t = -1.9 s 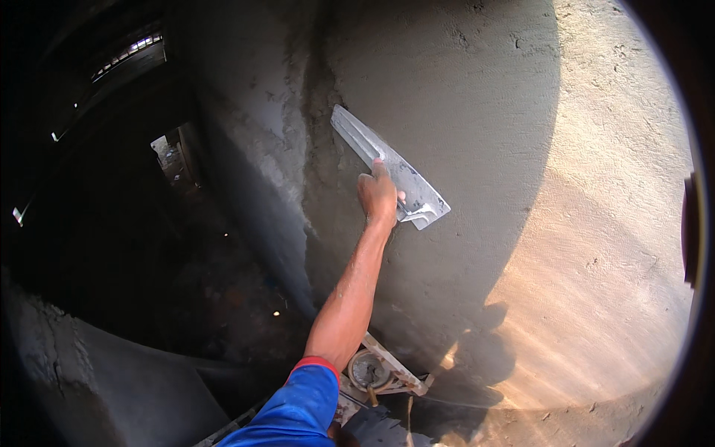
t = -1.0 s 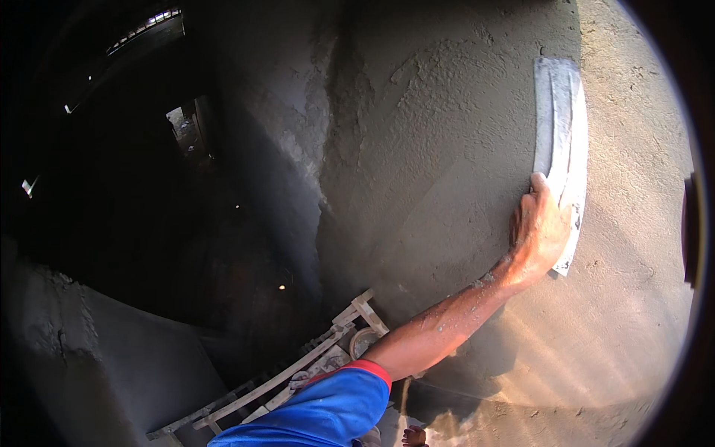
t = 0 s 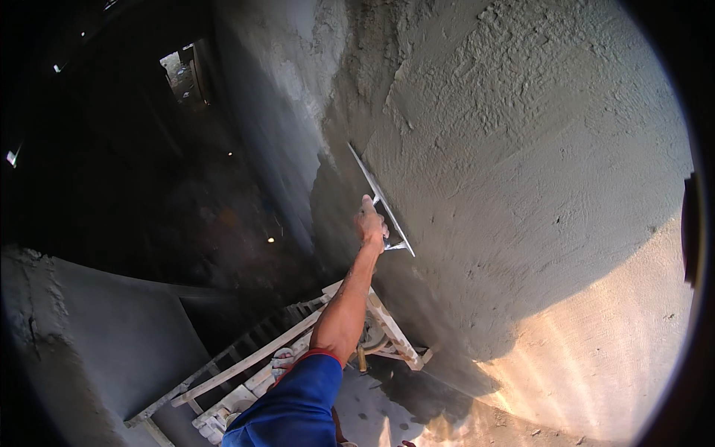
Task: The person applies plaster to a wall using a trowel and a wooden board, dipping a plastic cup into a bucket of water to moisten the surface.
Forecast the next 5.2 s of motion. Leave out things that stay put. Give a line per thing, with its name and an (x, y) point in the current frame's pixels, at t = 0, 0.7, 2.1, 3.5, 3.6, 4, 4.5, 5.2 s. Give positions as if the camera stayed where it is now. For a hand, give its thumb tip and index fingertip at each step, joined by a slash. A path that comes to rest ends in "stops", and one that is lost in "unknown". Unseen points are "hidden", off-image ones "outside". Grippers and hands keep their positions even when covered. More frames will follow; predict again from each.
long metal plastering trowel: (381, 199) (566, 38) (391, 210) (600, 189) (612, 226) (378, 248) (427, 137) (657, 230)
left hand: (366, 195)/(377, 212) (563, 30)/(543, 65) (383, 209)/(389, 221) (588, 234)/(562, 237) (598, 273)/(575, 267) (366, 244)/(373, 260) (414, 137)/(421, 157) (635, 273)/(624, 249)
right hand: (396, 446)/(400, 438) (397, 415)/(401, 406) outside/(409, 444) (415, 429)/(416, 422) (413, 431)/(417, 424) (415, 431)/(419, 423) (414, 434)/(412, 428) (416, 425)/(416, 418)

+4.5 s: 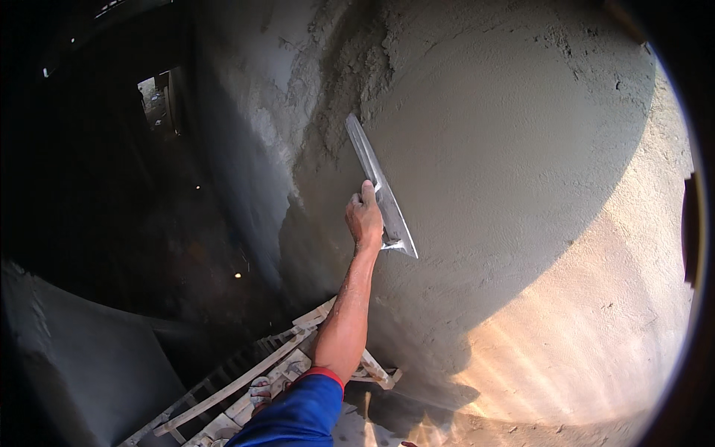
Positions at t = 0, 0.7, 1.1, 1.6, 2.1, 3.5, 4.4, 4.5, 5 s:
long metal plastering trowel: (382, 188) (580, 244) (346, 272) (511, 229) (418, 311) (308, 364) (292, 384) (295, 379) (296, 367)
left hand: (371, 189)/(377, 204) (562, 280)/(548, 263) (343, 268)/(352, 279) (504, 262)/(481, 269) (411, 319)/(408, 326) (299, 360)/(308, 368) (281, 377)/(296, 380) (285, 373)/(298, 377) (289, 361)/(296, 367)
right hand: outside/(391, 443) (394, 439)/(393, 433) (396, 446)/(394, 439) outside/(397, 446) (395, 442)/(396, 436) (353, 431)/(354, 425) (345, 386)/(354, 382) (353, 386)/(361, 382) (343, 380)/(349, 377)

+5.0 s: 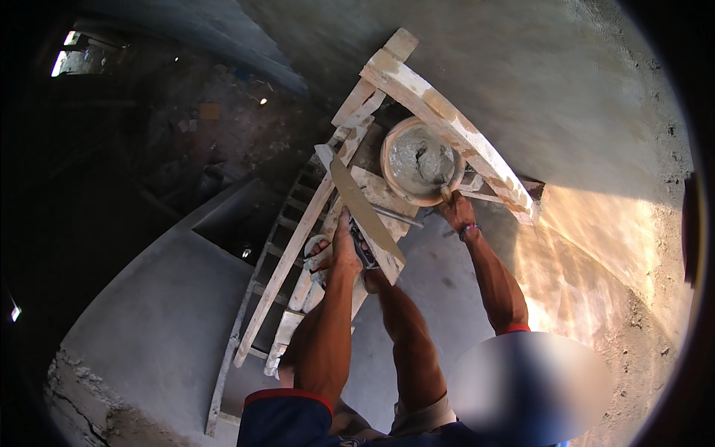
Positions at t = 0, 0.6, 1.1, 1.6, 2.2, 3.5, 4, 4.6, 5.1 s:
long metal plastering trowel: (362, 212) (369, 190) (385, 184) (391, 182) (390, 171) (535, 41) hidden hidden hidden
small pointed trowel with wooden handle: (439, 182) (436, 183) (447, 205) (435, 274) (603, 313) hidden hidden hidden hidden
left hand: (345, 208)/(362, 211) (354, 187)/(369, 190) (370, 181)/(389, 184) (380, 182)/(404, 174) (371, 186)/(395, 177) (516, 27)/(552, 40) unknown
right hand: (446, 204)/(453, 195) (435, 213)/(435, 207) (445, 252)/(444, 236) (438, 287)/(448, 256) (480, 335)/(506, 297) (458, 322)/(469, 301) (468, 340)/(479, 320) (471, 329)/(486, 310) (480, 320)/(492, 304)

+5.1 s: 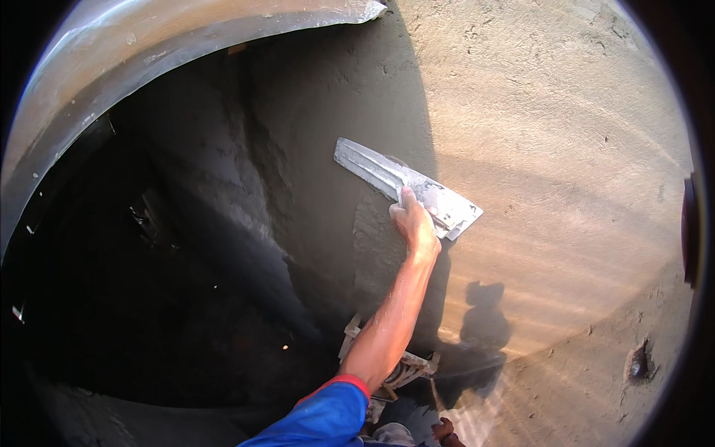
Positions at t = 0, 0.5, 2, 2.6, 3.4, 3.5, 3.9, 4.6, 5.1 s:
long metal plastering trowel: (409, 189) (430, 150) (393, 310) (390, 267) (471, 92) (490, 82) (625, 125) (392, 305) (388, 266)
left hand: (403, 188)/(415, 200) (425, 149)/(427, 159) (330, 406)/(312, 401) (300, 411)/(292, 410) (313, 392)/(312, 392) (309, 396)/(309, 396) (294, 404)/(294, 405) (289, 445)/(291, 444) (294, 422)/(295, 422)
right hand: (430, 426)/(440, 420) (494, 310)/(506, 286) (394, 326)/(396, 320) (385, 288)/(395, 283) (471, 132)/(485, 145) (496, 123)/(506, 135) (623, 158)/(609, 158) (389, 322)/(396, 316) (382, 286)/(391, 283)

